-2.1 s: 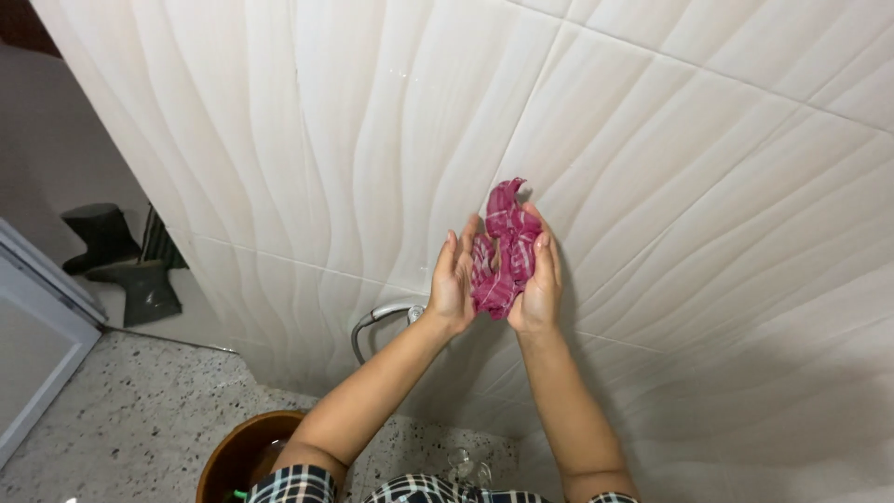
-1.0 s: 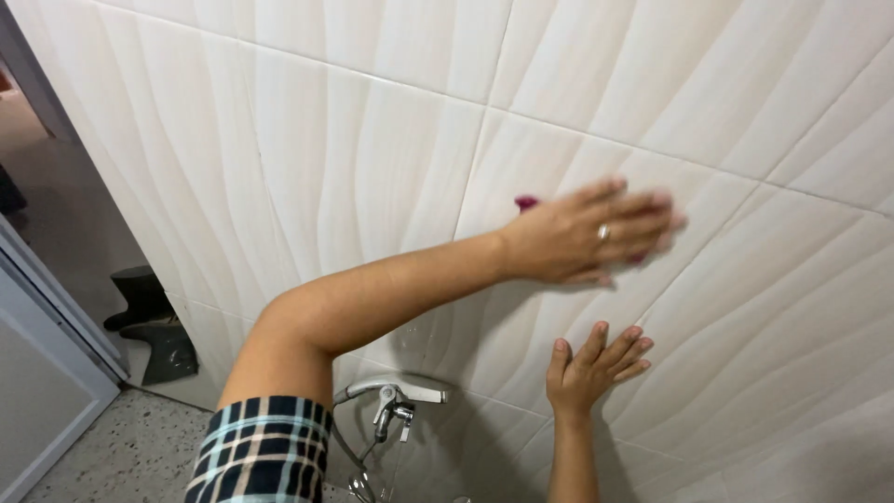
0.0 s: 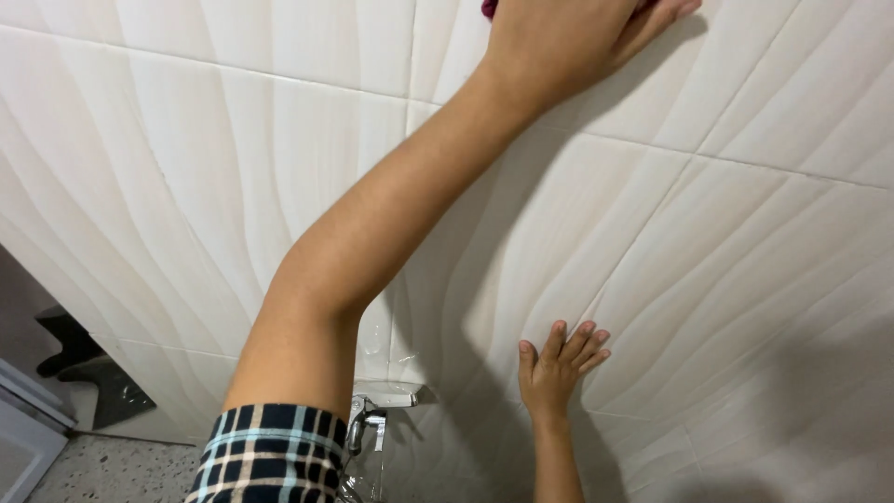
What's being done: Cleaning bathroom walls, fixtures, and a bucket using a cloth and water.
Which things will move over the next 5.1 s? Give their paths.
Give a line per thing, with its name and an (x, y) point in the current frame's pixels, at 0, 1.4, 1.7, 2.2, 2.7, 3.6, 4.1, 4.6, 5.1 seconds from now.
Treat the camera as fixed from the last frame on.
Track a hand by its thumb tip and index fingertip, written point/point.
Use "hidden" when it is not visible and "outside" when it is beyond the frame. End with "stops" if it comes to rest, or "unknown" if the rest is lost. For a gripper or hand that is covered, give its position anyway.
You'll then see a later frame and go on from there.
magenta cleaning cloth: (559, 4) (433, 95) (507, 306) (658, 119) (583, 212) (489, 328) (453, 328) (424, 328) (472, 370)
left hand: (684, 39)/(661, 7) (498, 115)/(475, 35) (521, 331)/(549, 325) (679, 146)/(708, 105) unknown
right hand: (524, 341)/(563, 322) (525, 350)/(568, 333) (533, 344)/(577, 326) (529, 347)/(572, 331) (531, 348)/(573, 330) (529, 351)/(570, 334) (527, 386)/(565, 353) (520, 421)/(521, 399) (469, 388)/(494, 333)

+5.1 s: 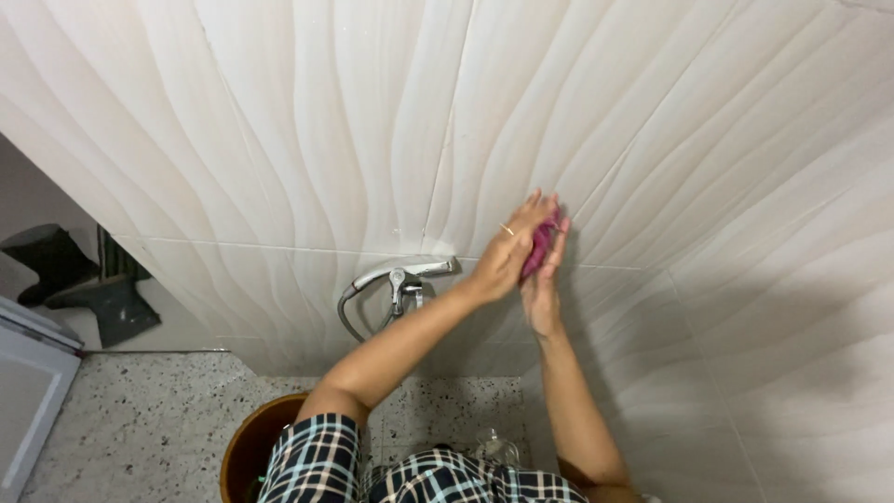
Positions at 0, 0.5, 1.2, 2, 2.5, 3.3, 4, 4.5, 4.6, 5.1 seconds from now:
magenta cleaning cloth: (541, 246) (527, 55) (491, 130) (512, 151) (610, 174) (749, 179) (730, 98) (857, 109) (702, 146) (676, 204)
left hand: (534, 235)/(541, 192) (398, 277)/(391, 248) (404, 284)/(398, 280) (405, 286)/(398, 280) (405, 283)/(401, 272) (400, 277)/(397, 261) (475, 205)/(479, 173) stops
right hand: (540, 260)/(551, 217) (501, 87)/(522, 52) (463, 160)/(462, 142) (504, 171)/(502, 146) (587, 193)/(608, 171) (717, 182)/(757, 179) (680, 132)/(718, 112) (796, 130)/(853, 118) (676, 166)/(716, 144) (642, 216)/(685, 201)

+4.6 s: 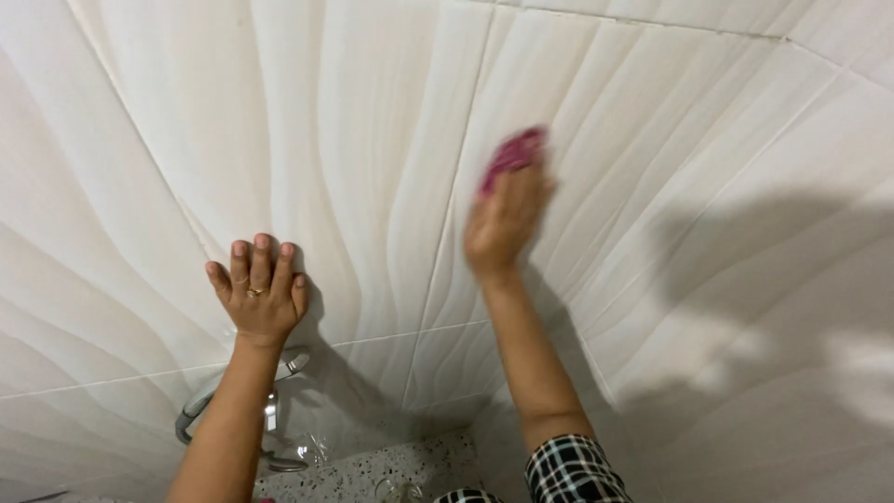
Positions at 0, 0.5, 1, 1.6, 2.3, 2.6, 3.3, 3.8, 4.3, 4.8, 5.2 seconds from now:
magenta cleaning cloth: (514, 159) (519, 217) (599, 226) (580, 253) (460, 311) (559, 302) (551, 120) outside outside (243, 145) (199, 134)
left hand: (297, 271)/(284, 235) (292, 273)/(280, 236) (292, 285)/(280, 249) (290, 291)/(275, 254) (289, 288)/(275, 251) (290, 287)/(274, 251) (276, 286)/(263, 249) (272, 280)/(259, 245) (274, 286)/(264, 255) (263, 313)/(246, 277) (225, 317)/(187, 281)
right hand: (497, 184)/(526, 155) (491, 237)/(527, 212) (568, 239)/(604, 230) (560, 260)/(593, 256) (455, 307)/(498, 304) (542, 295)/(565, 297) (502, 162)/(540, 131) (600, 19)/outside outside (256, 183)/(225, 137) (183, 191)/(198, 105)

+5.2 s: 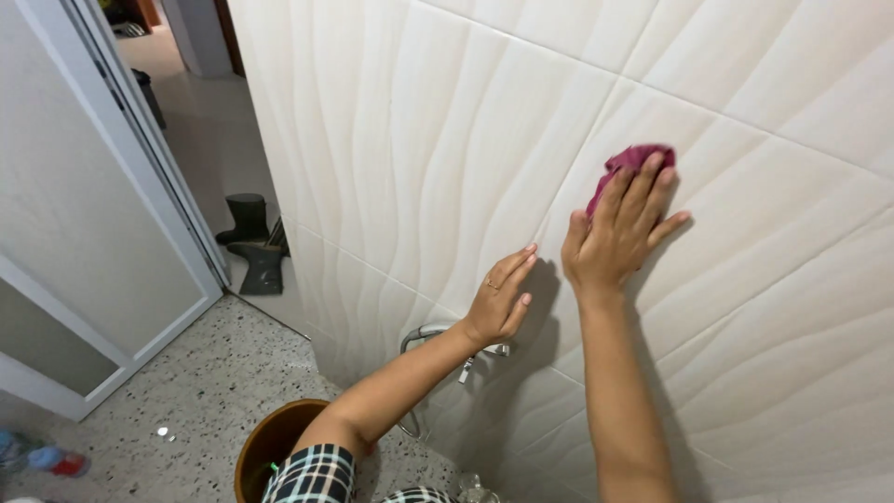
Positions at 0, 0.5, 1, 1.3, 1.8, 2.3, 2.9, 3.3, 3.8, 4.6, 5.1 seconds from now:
magenta cleaning cloth: (630, 175) (613, 194) (745, 218) (741, 166) (656, 304) (690, 265) (861, 248) outside outside (800, 10) (788, 119)
left hand: (528, 291)/(535, 254) (632, 230)/(624, 171) (724, 233)/(775, 222) (729, 198)/(783, 185) (651, 314)/(695, 318) (675, 262)/(721, 262) (831, 253)/outside outside (776, 38)/outside (782, 76)/outside (739, 170)/(758, 131)
right hand: (590, 202)/(641, 157) (668, 271)/(648, 197) (666, 351)/(723, 347) (654, 351)/(714, 349) (654, 350)/(715, 349) (650, 350)/(711, 348) (654, 349)/(717, 348) (651, 352)/(711, 349) (647, 352)/(709, 348) (652, 359)/(710, 354) (713, 168)/(779, 99)

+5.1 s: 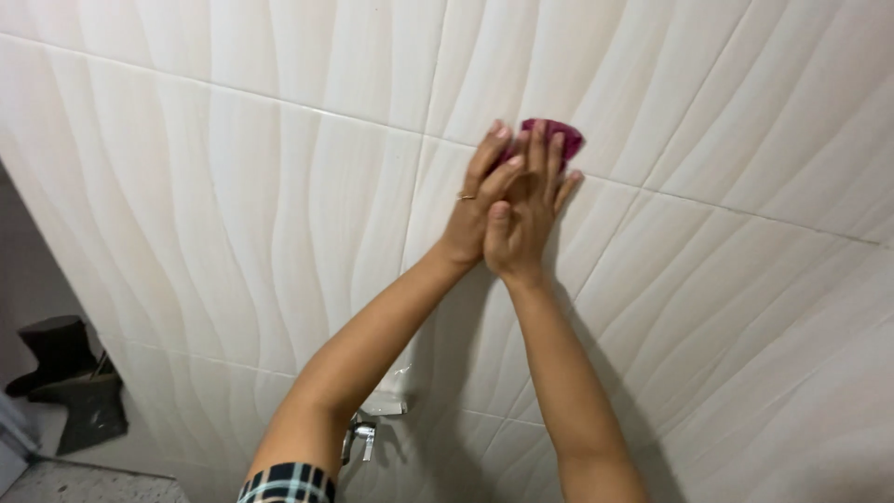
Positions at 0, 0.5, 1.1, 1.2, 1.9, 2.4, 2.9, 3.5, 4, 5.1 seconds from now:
magenta cleaning cloth: (542, 147) outside outside (829, 147) (662, 169) (816, 130) outside (865, 107) (590, 177) (492, 289)
left hand: (526, 193)/(523, 160) (467, 209)/(484, 178) (464, 206)/(480, 169) (464, 209)/(478, 170) (467, 210)/(482, 170) (465, 215)/(479, 178) (470, 213)/(484, 178) (457, 262)/(467, 233) (401, 291)/(406, 267) (417, 303)/(403, 267)
right hand: (503, 196)/(532, 132) (852, 122)/outside outside (773, 171)/(833, 139) (660, 190)/(697, 150) (811, 120)/(808, 126) outside (820, 98)/(861, 74) (558, 215)/(573, 179) (481, 303)/(490, 284)

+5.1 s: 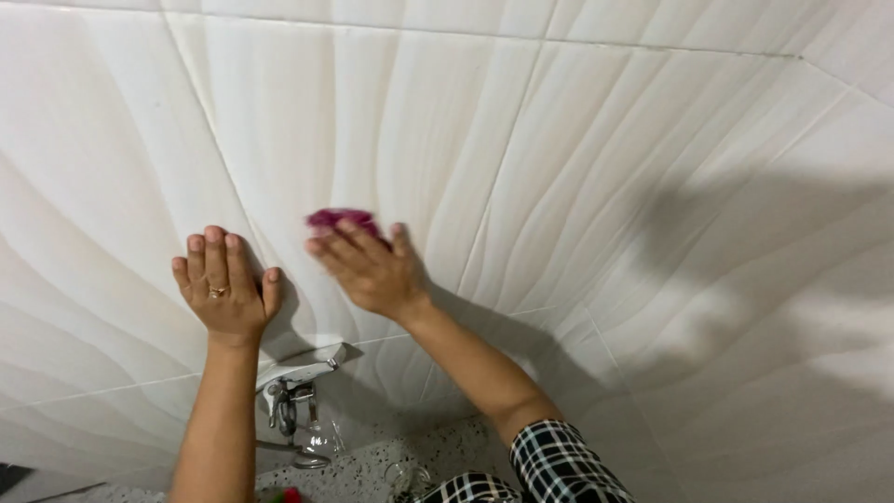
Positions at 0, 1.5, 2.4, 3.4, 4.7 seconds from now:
magenta cleaning cloth: (346, 229) (524, 238) (553, 217) (428, 233) (575, 243)
left hand: (269, 268)/(229, 233) (257, 273)/(223, 239) (240, 275)/(201, 242) (240, 275)/(198, 242) (283, 291)/(209, 270)
right hand: (343, 247)/(336, 227) (489, 253)/(519, 229) (517, 233)/(559, 213) (397, 258)/(421, 226) (535, 257)/(573, 240)

